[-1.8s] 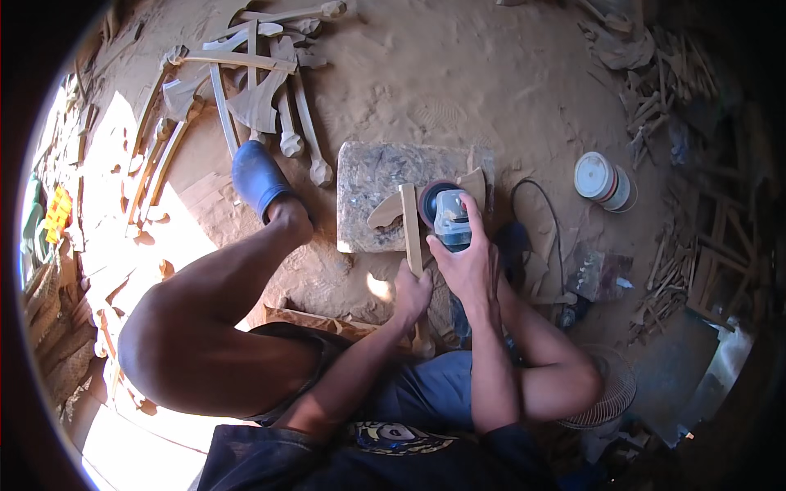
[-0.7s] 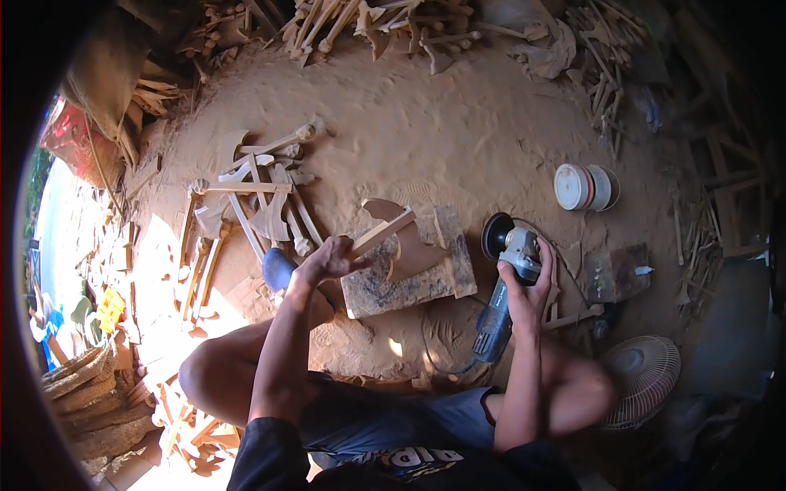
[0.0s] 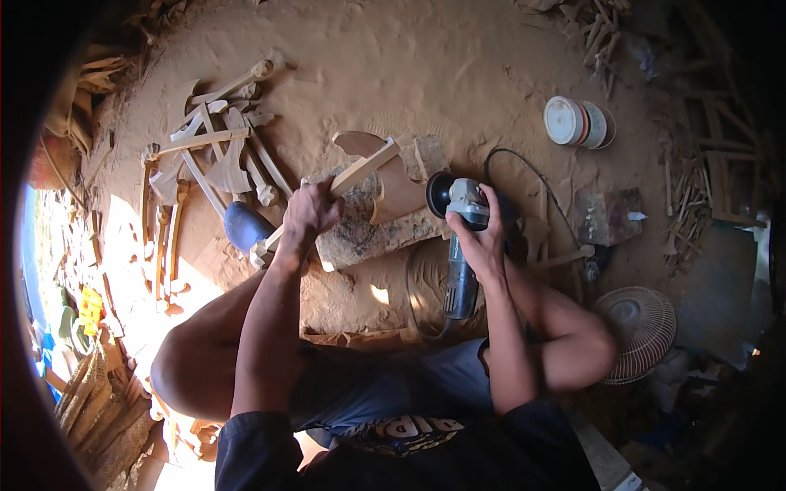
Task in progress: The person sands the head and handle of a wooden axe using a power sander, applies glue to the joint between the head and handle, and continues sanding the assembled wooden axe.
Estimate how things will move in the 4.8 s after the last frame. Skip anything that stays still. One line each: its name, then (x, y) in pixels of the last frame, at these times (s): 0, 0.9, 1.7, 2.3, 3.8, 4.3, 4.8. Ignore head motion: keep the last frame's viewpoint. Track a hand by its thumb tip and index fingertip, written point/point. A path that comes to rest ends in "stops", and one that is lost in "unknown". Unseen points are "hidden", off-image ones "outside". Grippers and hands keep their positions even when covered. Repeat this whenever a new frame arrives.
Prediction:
power sander (angle grinder with sanding disc): (465, 228) (469, 227) (443, 212) (444, 218) (453, 232) (493, 225) (439, 227)
left hand: (335, 199)/(332, 189) (336, 198)/(332, 189) (336, 201)/(332, 192) (336, 199)/(333, 191) (333, 198)/(331, 191) (352, 185)/(356, 182) (362, 185)/(357, 200)
right hand: (450, 214)/(478, 186) (450, 215)/(477, 186) (423, 196)/(452, 163) (425, 204)/(454, 172) (430, 223)/(462, 185) (473, 214)/(509, 178) (417, 229)/(444, 183)

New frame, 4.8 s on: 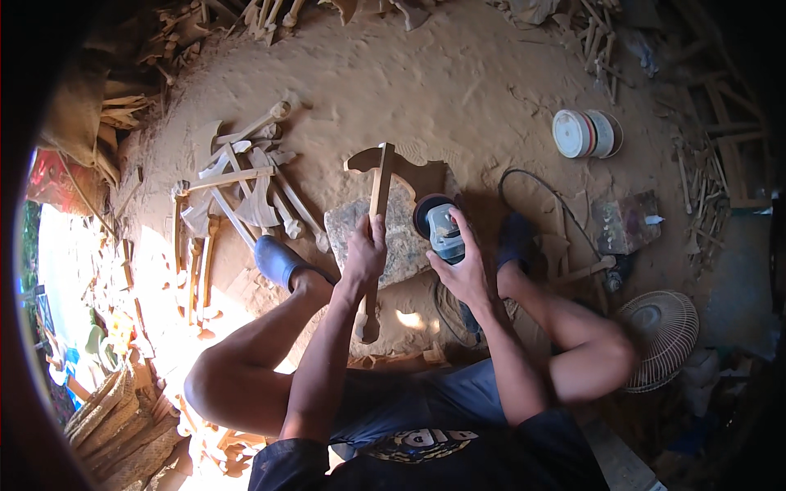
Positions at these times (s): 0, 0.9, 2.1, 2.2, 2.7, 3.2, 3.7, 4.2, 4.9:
power sander (angle grinder with sanding disc): (452, 252) (449, 251) (459, 250) (460, 245) (434, 220) (432, 220) (444, 242) (441, 223) (438, 226)
right hand: (432, 255)/(454, 209) (430, 253)/(454, 207) (435, 257)/(458, 215) (436, 250)/(459, 208) (413, 225)/(433, 179) (409, 224)/(431, 177) (424, 244)/(444, 199) (420, 226)/(444, 181) (416, 231)/(439, 188)

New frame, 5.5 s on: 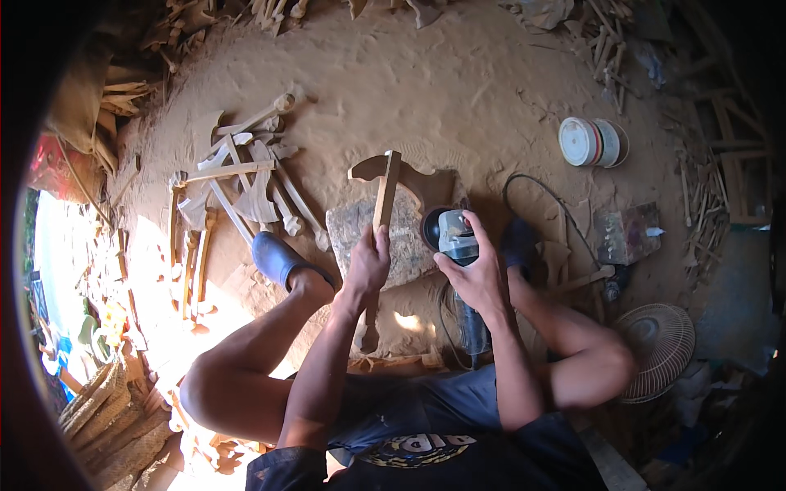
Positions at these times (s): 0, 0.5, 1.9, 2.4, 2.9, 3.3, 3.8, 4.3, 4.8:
wooden axe: (383, 206) (387, 196) (423, 221) (423, 222) (424, 221) (422, 220) (413, 213) (417, 212) (420, 211)
power sander (angle grinder with sanding disc): (462, 258) (545, 251) (472, 268) (484, 263) (494, 262) (494, 252) (480, 258) (461, 262) (459, 263)
left hand: (381, 229)/(379, 240) (348, 219)/(360, 198) (392, 235)/(372, 215) (392, 234)/(372, 215) (392, 234)/(373, 216) (392, 235)/(364, 218) (385, 235)/(349, 221) (382, 233)/(353, 215) (385, 233)/(355, 211)
right hand: (439, 256)/(463, 213) (526, 238)/(565, 201) (456, 275)/(475, 229) (468, 268)/(491, 226) (477, 267)/(501, 229) (477, 255)/(500, 216) (465, 264)/(486, 220) (446, 273)/(463, 225) (446, 270)/(459, 225)

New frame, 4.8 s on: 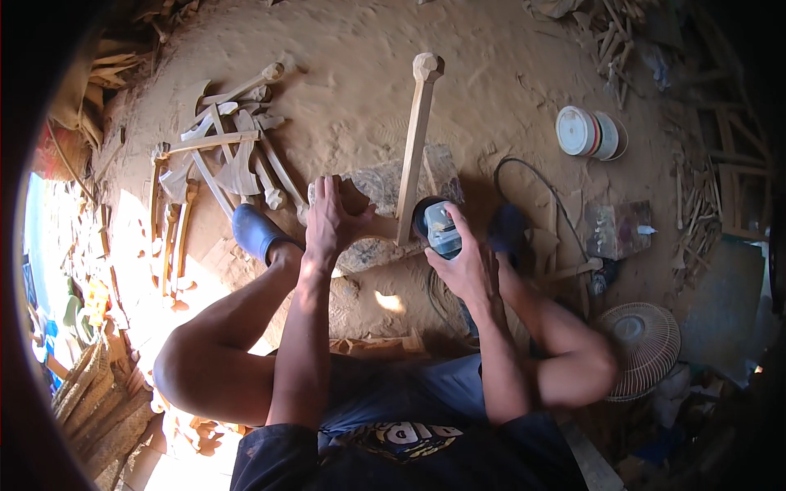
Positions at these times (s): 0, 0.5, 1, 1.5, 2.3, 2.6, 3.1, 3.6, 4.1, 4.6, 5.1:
wooden axe: (409, 188) (408, 187) (407, 186) (396, 187) (398, 196) (399, 195) (399, 195) (402, 200) (405, 198) (391, 165) (343, 160)
power sander (angle grinder with sanding disc): (447, 244) (457, 234) (462, 239) (486, 235) (453, 274) (443, 274) (447, 267) (473, 233) (491, 259) (550, 242) (562, 243)
left hand: (371, 209)/(341, 184) (369, 211)/(338, 189) (365, 212)/(336, 190) (357, 208)/(330, 183) (387, 235)/(386, 225) (387, 236)/(386, 226) (388, 235)/(387, 227) (385, 241)/(385, 228) (387, 242)/(387, 229) (371, 194)/(372, 181) (296, 117)/(296, 128)
right hand: (433, 251)/(450, 204) (444, 243)/(463, 198) (446, 244)/(468, 202) (466, 238)/(497, 195) (438, 283)/(456, 240) (431, 283)/(444, 242) (433, 276)/(450, 233) (456, 239)/(476, 196) (464, 247)/(475, 207) (532, 233)/(563, 190) (543, 234)/(587, 188)

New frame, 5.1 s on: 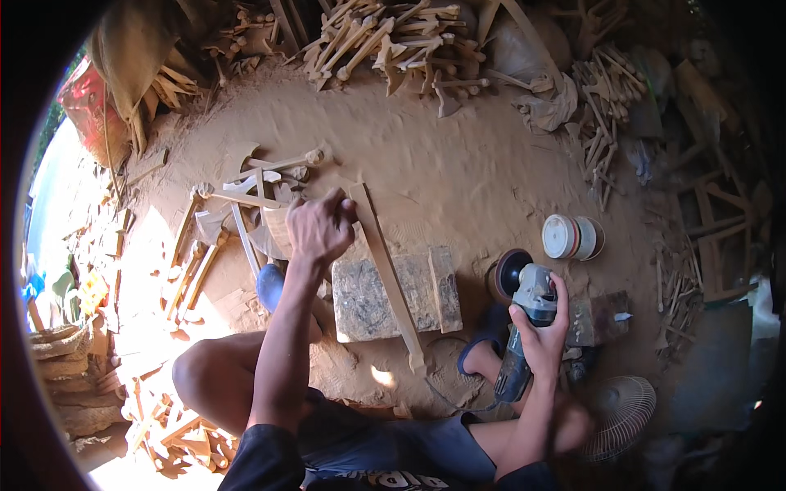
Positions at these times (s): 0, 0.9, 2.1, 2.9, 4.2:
wooden axe: (376, 245) (402, 323) stops
power sander (angle grinder with sanding disc): (529, 315) (425, 303) (428, 305) (446, 292) (433, 324)
left hand: (349, 206)/(346, 214) (386, 284)/(380, 294) stops
right hand: (515, 309)/(549, 275) (411, 310)/(427, 273) (416, 311)/(436, 279) (423, 288)/(432, 254) (425, 333)/(435, 295)

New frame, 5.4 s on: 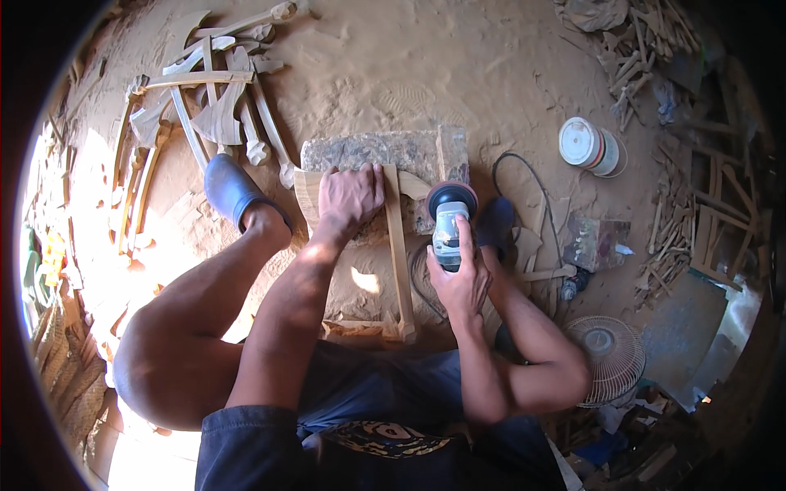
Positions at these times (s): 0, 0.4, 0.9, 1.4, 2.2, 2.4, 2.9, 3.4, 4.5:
wooden axe: (394, 222) (393, 223) (397, 228) (406, 188) (411, 207) (402, 207) stops
power sander (angle grinder with sanding disc): (450, 248) (470, 239) (524, 266) (566, 284) (548, 276) (481, 267) (463, 270) (468, 271) (457, 259)
left hand: (377, 168)/(365, 184) (376, 167)/(365, 185) (385, 191)/(368, 171) (398, 237)/(398, 212) (395, 180)/(388, 147) (394, 169)/(359, 122) unknown
right hand: (431, 253)/(458, 216) (451, 240)/(482, 199) (506, 255)/(547, 223) (559, 266)/(597, 246) (524, 268)/(567, 238) (467, 276)/(493, 234) (450, 283)/(471, 240) (454, 280)/(478, 239) (443, 273)/(465, 228)

